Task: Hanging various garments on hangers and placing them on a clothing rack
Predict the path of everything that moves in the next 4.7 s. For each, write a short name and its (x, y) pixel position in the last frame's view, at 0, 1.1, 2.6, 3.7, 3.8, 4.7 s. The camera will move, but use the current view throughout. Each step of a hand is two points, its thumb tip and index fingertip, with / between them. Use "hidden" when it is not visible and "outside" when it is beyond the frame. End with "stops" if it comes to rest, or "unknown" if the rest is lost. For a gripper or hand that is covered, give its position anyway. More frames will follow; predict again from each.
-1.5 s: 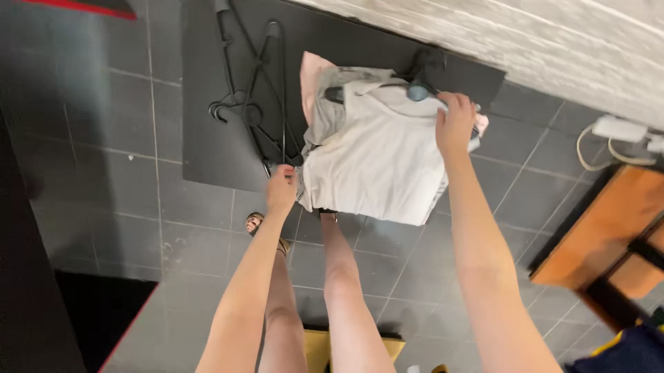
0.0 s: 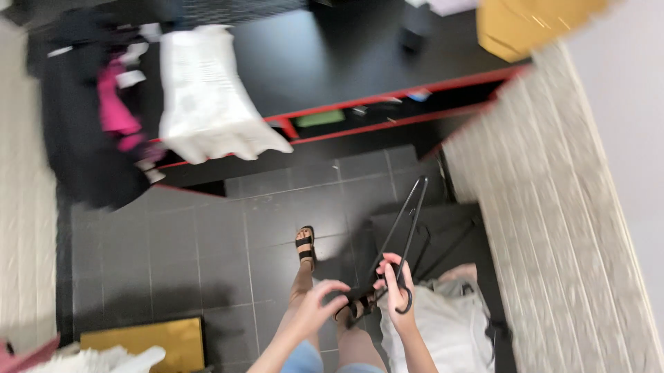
black plastic hanger: (392, 254) (297, 142) (321, 187) (429, 245) (427, 245) (386, 254)
white T-shirt: (211, 98) (170, 53) (221, 242) (228, 277) (225, 287) (268, 299)
left hand: (346, 299)/(349, 291) (197, 127)/(208, 111) (190, 228)/(171, 234) (201, 289)/(224, 273) (195, 303)/(232, 287) (271, 316)/(291, 283)
right hand: (389, 266)/(384, 258) (223, 99)/(231, 93) (263, 234)/(263, 222) (383, 308)/(398, 311) (383, 305)/(396, 304) (314, 313)/(318, 320)

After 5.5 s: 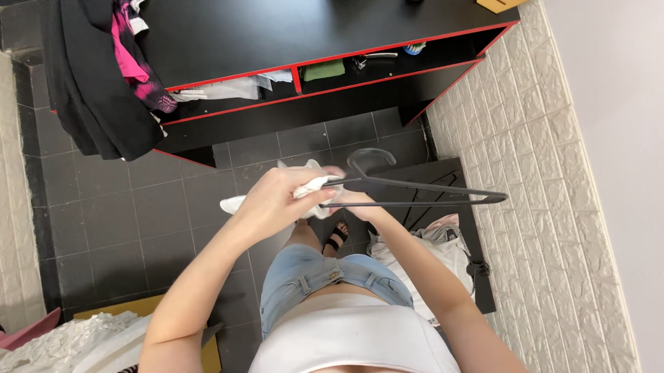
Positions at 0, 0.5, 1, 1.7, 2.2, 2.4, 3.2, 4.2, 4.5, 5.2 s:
black plastic hanger: (386, 189) (298, 178) (310, 171) (357, 165) (392, 197) (403, 219) (427, 324) (464, 270) (463, 272) (472, 335)
white T-shirt: (309, 195) (315, 197) (304, 195) (344, 183) (378, 197) (393, 219) (422, 325) (432, 279) (432, 281) (476, 308)
light gray top on a hanger: (441, 264) (441, 264) (441, 264) (441, 264) (441, 264) (441, 264) (441, 264) hidden hidden outside
gray printed top on a hanger: hidden hidden hidden hidden hidden hidden (452, 256) (452, 256) (452, 256) (481, 351)
pale pink top on a hanger: (446, 222) (446, 222) (446, 222) (446, 222) (446, 222) (446, 222) (446, 222) (446, 222) (446, 222) (458, 372)
left hand: (333, 194)/(335, 190) (252, 195)/(263, 192) (265, 185)/(269, 178) (284, 175)/(287, 163) (304, 162)/(310, 163) (323, 159)/(330, 164) (405, 264)/(410, 263) (446, 243)/(457, 237) (447, 245)/(459, 242) (462, 349)/(456, 336)
right hand: (317, 201)/(317, 180) (395, 151)/(384, 148) (406, 154)/(406, 152) (388, 165)/(386, 160) (427, 215)/(427, 213) (432, 265)/(455, 256) (434, 369)/(433, 363) (460, 286)/(468, 289) (454, 285)/(461, 285) (469, 353)/(465, 358)

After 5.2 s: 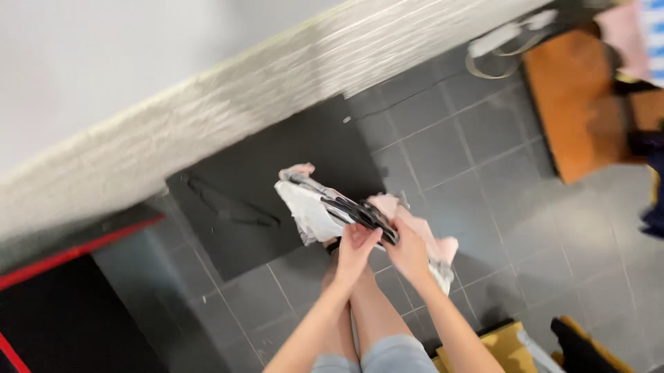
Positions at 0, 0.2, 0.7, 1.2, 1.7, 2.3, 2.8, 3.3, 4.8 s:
black plastic hanger: (358, 217) (411, 234) (662, 282) outside outside outside outside outside outside
white T-shirt: (322, 216) (375, 223) (587, 347) outside outside outside outside outside outside
light gray top on a hanger: (365, 220) (409, 236) (559, 321) outside outside outside outside outside outside
gray printed top on a hanger: (373, 216) (434, 246) outside outside outside outside outside outside outside
pale pink top on a hanger: (410, 223) (461, 276) (657, 358) outside outside outside outside outside hidden
blue and white striped top: (654, 36) (654, 36) (654, 36) (654, 36) (654, 36) outside outside outside hidden
left hand: (378, 231)/(365, 229) (441, 265)/(425, 254) (656, 318)/(631, 298) outside outside outside outside outside outside
right hand: (377, 236)/(386, 232) (424, 272)/(440, 264) (633, 354)/outside outside outside outside outside outside outside

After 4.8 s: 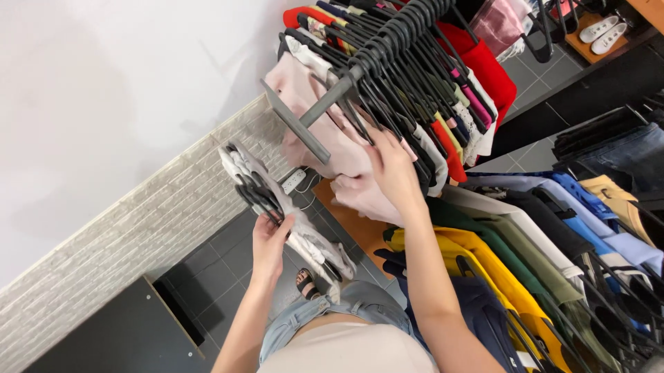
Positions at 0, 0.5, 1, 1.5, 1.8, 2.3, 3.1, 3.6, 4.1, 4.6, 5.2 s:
black plastic hanger: (265, 205) (290, 201) (297, 206) (271, 220) (266, 217) (271, 214) (306, 216) (266, 222) (265, 218) (307, 199) (320, 124)
white T-shirt: (296, 240) (316, 238) (322, 241) (301, 250) (295, 243) (302, 241) (322, 246) (294, 243) (291, 242) (310, 220) (326, 170)
light gray top on a hanger: (301, 234) (320, 236) (326, 235) (305, 240) (299, 233) (306, 234) (333, 217) (345, 198) (330, 159) (355, 157) (355, 157)
gray printed top on a hanger: (307, 228) (330, 230) (356, 241) (336, 204) (319, 151) (334, 148) (371, 161) stops
pale pink top on a hanger: (342, 150) (401, 176) stops
left hand: (293, 215)/(282, 218) (322, 207)/(309, 208) (321, 219)/(314, 216) (286, 225)/(285, 227) (284, 226)/(283, 229) (288, 223)/(286, 224) (319, 225)/(319, 211) (276, 233)/(275, 220) (274, 229)/(276, 212) (318, 217)/(315, 196) (261, 257)/(267, 248)
right hand: (367, 147)/(364, 130) (327, 226)/(325, 210) (349, 217)/(343, 204) (356, 176)/(349, 162) (346, 145)/(341, 125) (372, 136)/(363, 119) (354, 221)/(344, 205) (368, 187)/(362, 175) (365, 158)/(360, 139) (332, 228)/(328, 206) (347, 163)/(339, 145)

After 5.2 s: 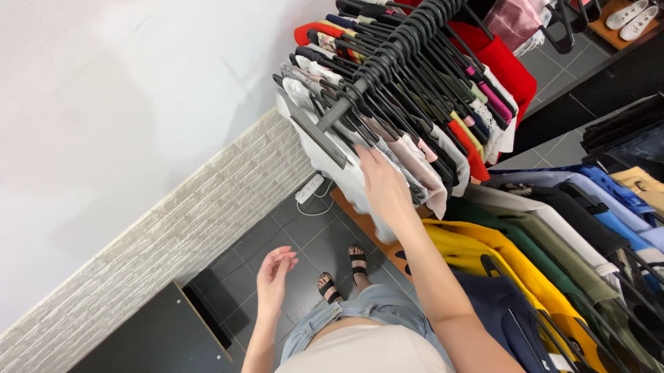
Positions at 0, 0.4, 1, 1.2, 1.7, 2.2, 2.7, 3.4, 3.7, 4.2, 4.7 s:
white T-shirt: (344, 171) (337, 170) (364, 181) stops
bunch of assorted tops on black hangers: (410, 78) (410, 78) (410, 78) (410, 78) (407, 52) (406, 52) (408, 47) (409, 39) stops
left hand: (284, 258)/(290, 249) (269, 237)/(276, 235) (347, 123)/(326, 101) (339, 137)/(313, 124) (343, 131)/(318, 114) (343, 124)/(323, 110) (354, 114)/(338, 98) (365, 101)/(346, 87) (361, 104)/(342, 93) (378, 92)/(358, 77) (393, 65)/(383, 47)
right hand: (365, 163)/(357, 146) (374, 176)/(370, 157) (355, 115)/(360, 121) (358, 116)/(357, 114) (359, 115)/(355, 112) (358, 111)/(362, 105) (367, 101)/(372, 97) (379, 87)/(382, 83) (390, 77)/(394, 71) (394, 71)/(392, 68) (396, 68)/(399, 62)

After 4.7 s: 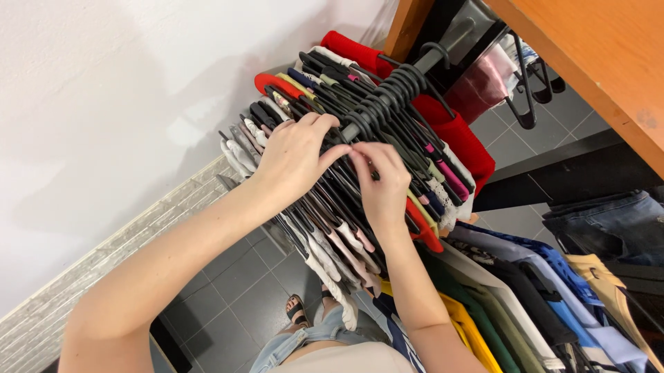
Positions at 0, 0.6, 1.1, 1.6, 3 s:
left hand: (346, 148)/(337, 126) (348, 144)/(342, 116) (363, 137)/(366, 102) (367, 144)/(380, 96) (351, 145)/(362, 113)
right hand: (350, 149)/(352, 145) (365, 142)/(364, 135) (386, 129)/(401, 103) (386, 128)/(394, 104) (391, 118)/(389, 104)

